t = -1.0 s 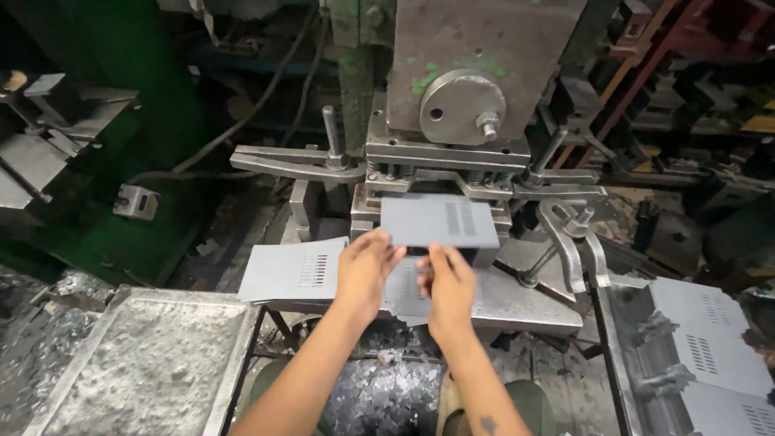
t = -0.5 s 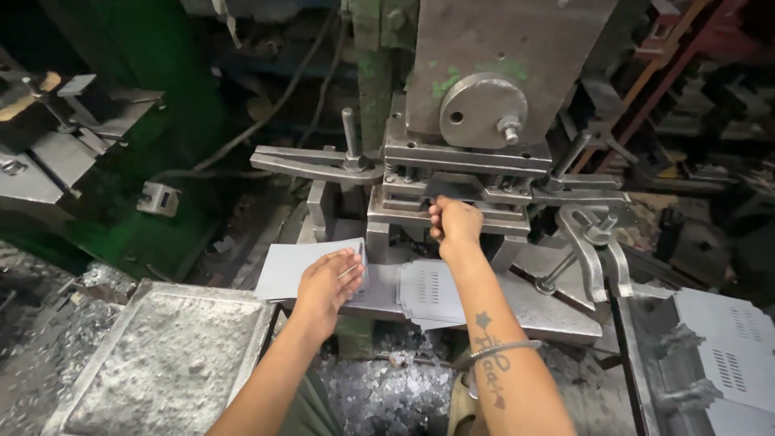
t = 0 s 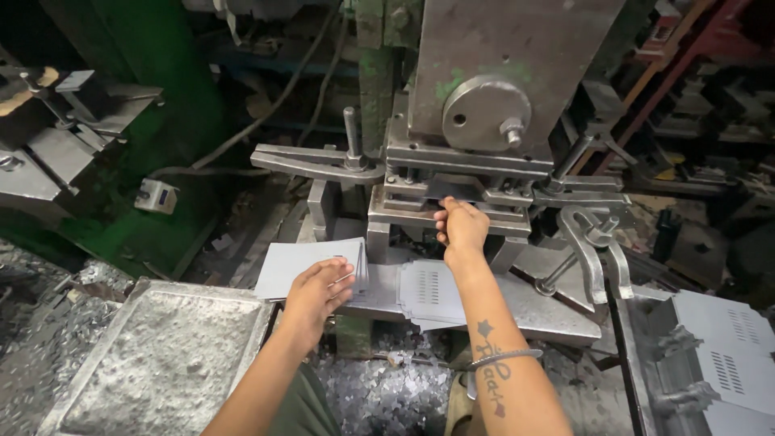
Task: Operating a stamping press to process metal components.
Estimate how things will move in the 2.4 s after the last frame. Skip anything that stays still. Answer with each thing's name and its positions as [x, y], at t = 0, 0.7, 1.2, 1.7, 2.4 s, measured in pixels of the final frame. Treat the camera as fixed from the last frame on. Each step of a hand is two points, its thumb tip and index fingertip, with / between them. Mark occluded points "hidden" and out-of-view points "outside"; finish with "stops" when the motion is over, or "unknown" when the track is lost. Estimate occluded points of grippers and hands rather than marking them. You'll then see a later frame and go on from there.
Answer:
gray slotted metal plate: [453, 196] [452, 241] [452, 276] [457, 203] [458, 198]
left hand: [338, 263]/[343, 261] [343, 265]/[357, 266] [388, 252]/[397, 253] [365, 239]/[370, 239] [295, 250]/[289, 243]
right hand: [451, 201]/[444, 204] [470, 269]/[464, 276] [482, 317]/[475, 318] [440, 207]/[438, 208] [453, 203]/[452, 204]

